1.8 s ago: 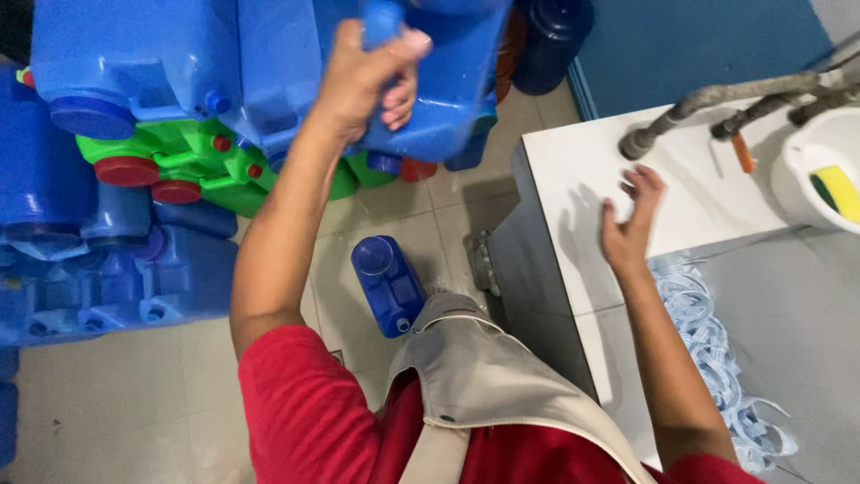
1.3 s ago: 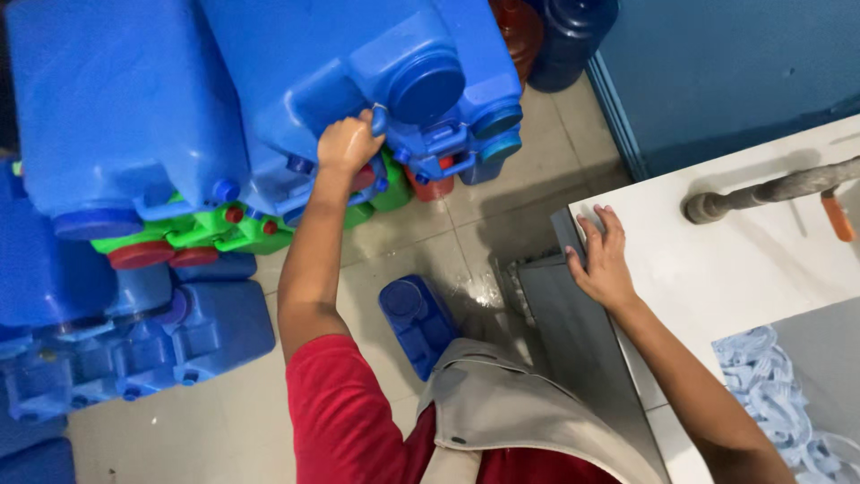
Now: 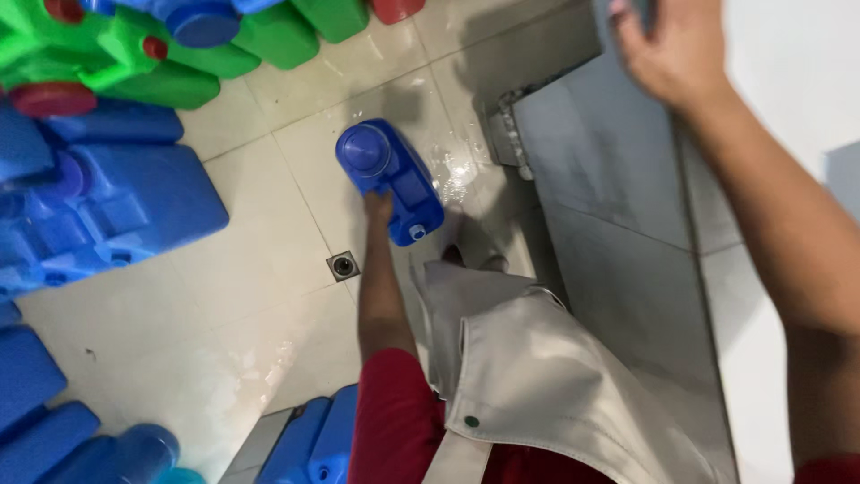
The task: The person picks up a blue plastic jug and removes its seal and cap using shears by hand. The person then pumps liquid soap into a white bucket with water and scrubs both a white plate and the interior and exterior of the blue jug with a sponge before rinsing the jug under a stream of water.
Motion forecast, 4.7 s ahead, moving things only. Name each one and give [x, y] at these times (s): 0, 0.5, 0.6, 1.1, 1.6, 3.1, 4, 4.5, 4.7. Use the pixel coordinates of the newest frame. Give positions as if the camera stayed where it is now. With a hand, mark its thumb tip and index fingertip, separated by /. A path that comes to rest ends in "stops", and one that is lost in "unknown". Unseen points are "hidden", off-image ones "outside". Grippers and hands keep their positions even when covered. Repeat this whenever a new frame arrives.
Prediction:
dark blue plastic jug: [391, 181] [399, 196] [413, 197] outside outside outside outside outside outside
small blue cap: [417, 233] [402, 251] hidden hidden hidden hidden [831, 247] outside outside
large blue lid: [363, 149] [362, 143] [382, 128] [610, 191] outside outside stops
small plastic cap seal: hidden hidden hidden hidden hidden hidden [853, 262] outside outside
left hand: [395, 173]/[379, 175] [396, 200]/[379, 204] [398, 196]/[373, 191] outside outside outside outside/[833, 247] outside outside

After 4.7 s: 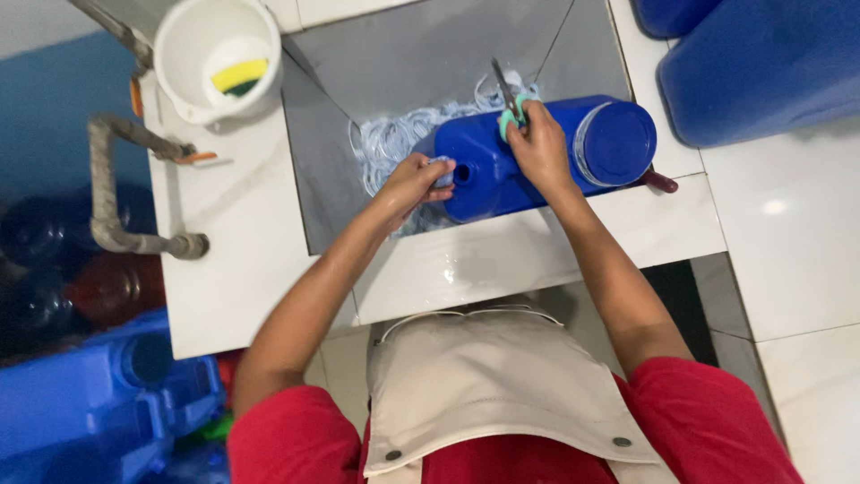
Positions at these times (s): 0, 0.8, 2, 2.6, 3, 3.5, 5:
dark blue plastic jug: [537, 159] [515, 166] [515, 166] [515, 166] [515, 166] [515, 166] [395, 186]
mint-handled scissors: [509, 105] [386, 202] [364, 153] [330, 167] [361, 122] [403, 66] [445, 168]
small blue cap: [442, 172] [342, 162] [333, 175] [329, 157] [338, 153] [341, 168] [249, 198]
large blue lid: [618, 142] [618, 142] [618, 142] [618, 142] [618, 142] [618, 142] [434, 172]
small plastic cap seal: [442, 169] [353, 153] [355, 165] [342, 147] [356, 140] [398, 110] hidden
left hand: [446, 162]/[434, 156] [368, 163]/[363, 146] [376, 182]/[360, 156] [360, 164]/[349, 144] [364, 161]/[354, 147] [348, 148]/[349, 140] [418, 157]/[417, 139]
right hand: [506, 118]/[517, 106] [404, 194]/[400, 230] [382, 154]/[383, 138] [363, 163]/[361, 146] [375, 133]/[380, 119] [414, 76]/[424, 61] [428, 169]/[444, 139]

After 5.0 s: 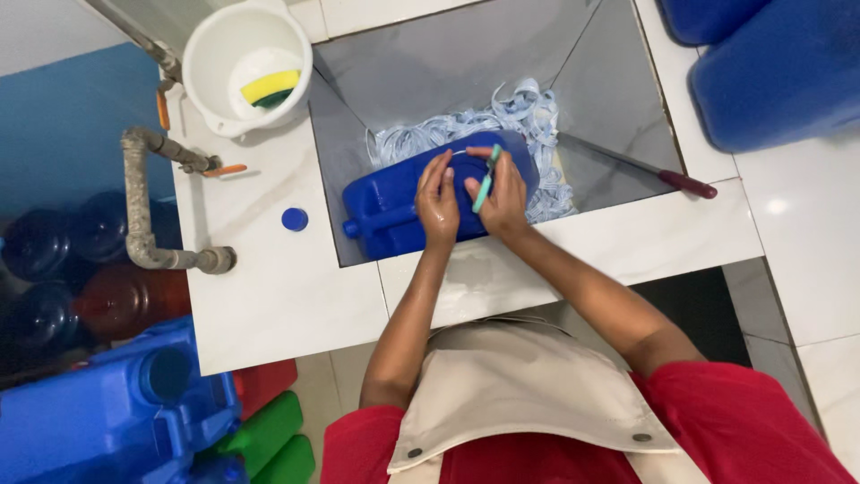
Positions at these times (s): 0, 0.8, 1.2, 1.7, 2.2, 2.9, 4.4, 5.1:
mint-handled scissors: [486, 177] [483, 177] [408, 158] [485, 166] [456, 121] [416, 159] [500, 200] [489, 183]
large blue lid: [466, 181] [460, 178] [469, 197] [471, 185] [468, 199] [455, 193] [437, 162] [444, 164]
large plastic seal ring: [618, 158] [618, 158] [618, 158] [618, 158] [618, 158] [492, 209] [441, 141] [452, 161]
left hand: [450, 168]/[449, 151] [444, 177]/[442, 157] [471, 244]/[462, 231] [459, 182]/[442, 157] [438, 204]/[410, 178] [437, 203]/[433, 212] [435, 168]/[421, 144] [445, 184]/[437, 153]
right hand: [464, 179]/[478, 149] [467, 197]/[471, 167] [388, 155]/[392, 173] [468, 173]/[476, 151] [445, 124]/[439, 125] [399, 179]/[403, 181] [525, 183]/[513, 243] [486, 191]/[490, 214]

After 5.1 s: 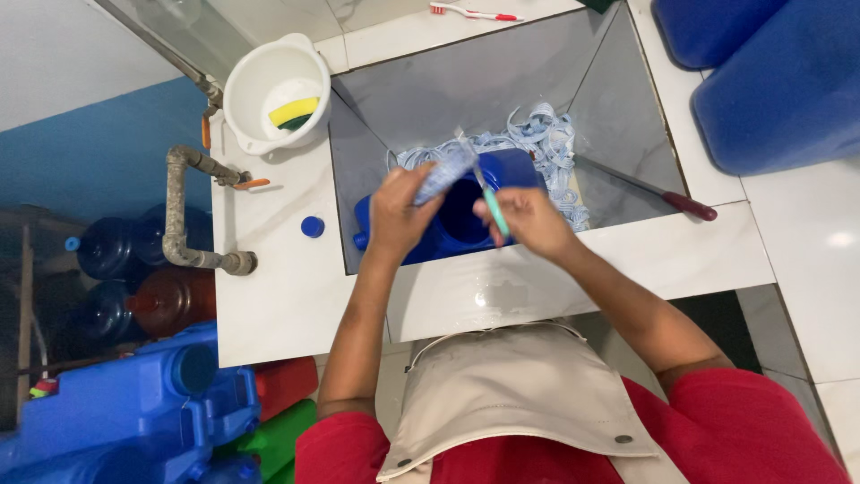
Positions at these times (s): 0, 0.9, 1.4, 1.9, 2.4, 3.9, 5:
dark blue plastic jug: [450, 211] [450, 211] [450, 211] [450, 211] [450, 211] [325, 214] [339, 216]
mint-handled scissors: [485, 192] [537, 52] [488, 72] [446, 127] [523, 62] [614, 93] [575, 115]
large blue lid: [445, 175] [468, 163] [420, 159] [447, 187] [365, 184] hidden hidden
large plastic seal ring: [445, 171] [471, 160] [411, 117] [434, 164] [498, 120] hidden hidden
left hand: [445, 194]/[436, 165] [463, 181]/[449, 164] [391, 166]/[384, 142] [433, 194]/[443, 159] [363, 227]/[356, 209] [214, 239]/[212, 236] [207, 245]/[210, 243]
right hand: [482, 199]/[488, 222] [520, 77]/[524, 57] [483, 106]/[475, 99] [447, 160]/[446, 154] [522, 75]/[535, 73] [599, 126]/[599, 94] [586, 127]/[592, 107]

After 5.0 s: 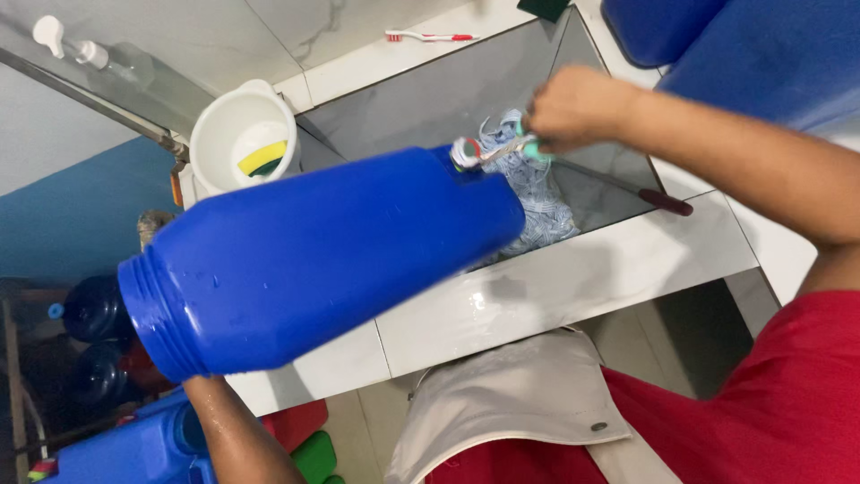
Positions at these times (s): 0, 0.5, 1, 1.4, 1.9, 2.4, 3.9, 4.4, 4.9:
dark blue plastic jug: [322, 255] [328, 251] [328, 253] [343, 242] [369, 237] [378, 226] [346, 211] stops
mint-handled scissors: [517, 145] [522, 145] [508, 148] [502, 138] [463, 124] [509, 101] [431, 23] stops
clear soap bottle: [155, 83] [155, 83] [155, 83] [155, 83] [155, 83] [155, 83] [155, 83] [161, 77] [197, 101]
white soap pump head: [70, 43] [70, 43] [70, 43] [70, 43] [70, 43] [70, 43] [70, 43] [70, 43] [158, 5]
left hand: [196, 302]/[198, 300] [195, 298]/[200, 297] [193, 302]/[200, 301] [216, 292]/[215, 289] [274, 289]/[255, 303] [277, 282]/[259, 291] [235, 152]/[228, 150] [184, 63]/[125, 86] [192, 86]/[104, 40]
right hand: [543, 144]/[546, 125] [547, 159]/[557, 128] [536, 156]/[541, 135] [514, 149]/[521, 138] [474, 145]/[485, 136] [516, 121]/[525, 118] [285, 185]/[263, 168] [272, 157]/[258, 134] [136, 3]/[175, 7]

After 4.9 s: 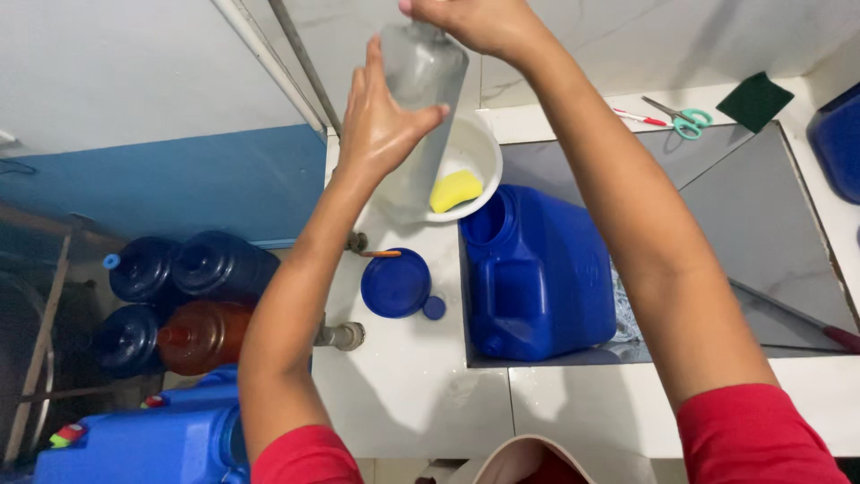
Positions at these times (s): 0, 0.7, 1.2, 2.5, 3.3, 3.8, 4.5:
yellow and green sponge: [456, 191] [456, 191] [456, 191] [456, 191] [493, 153] [548, 137] [546, 156]
white plastic basin: [450, 168] [450, 168] [450, 168] [450, 168] [498, 128] [558, 107] [557, 127]
clear soap bottle: [417, 121] [399, 206] [378, 221] [363, 59] [353, 88] [358, 86] [364, 96]
white soap pump head: [425, 13] [429, 61] [431, 50] [381, 0] [331, 33] [335, 23] [342, 41]
left hand: [441, 113]/[369, 37] [400, 160]/[412, 141] [388, 175]/[397, 183] [394, 65]/[330, 32] [405, 105]/[349, 100] [354, 59]/[323, 45] [356, 162]/[323, 166]
right hand: [416, 8]/[437, 20] [417, 100]/[426, 87] [436, 45]/[434, 33] [370, 50]/[392, 40] [508, 192]/[489, 183] [556, 186]/[537, 168] [553, 193]/[534, 178]

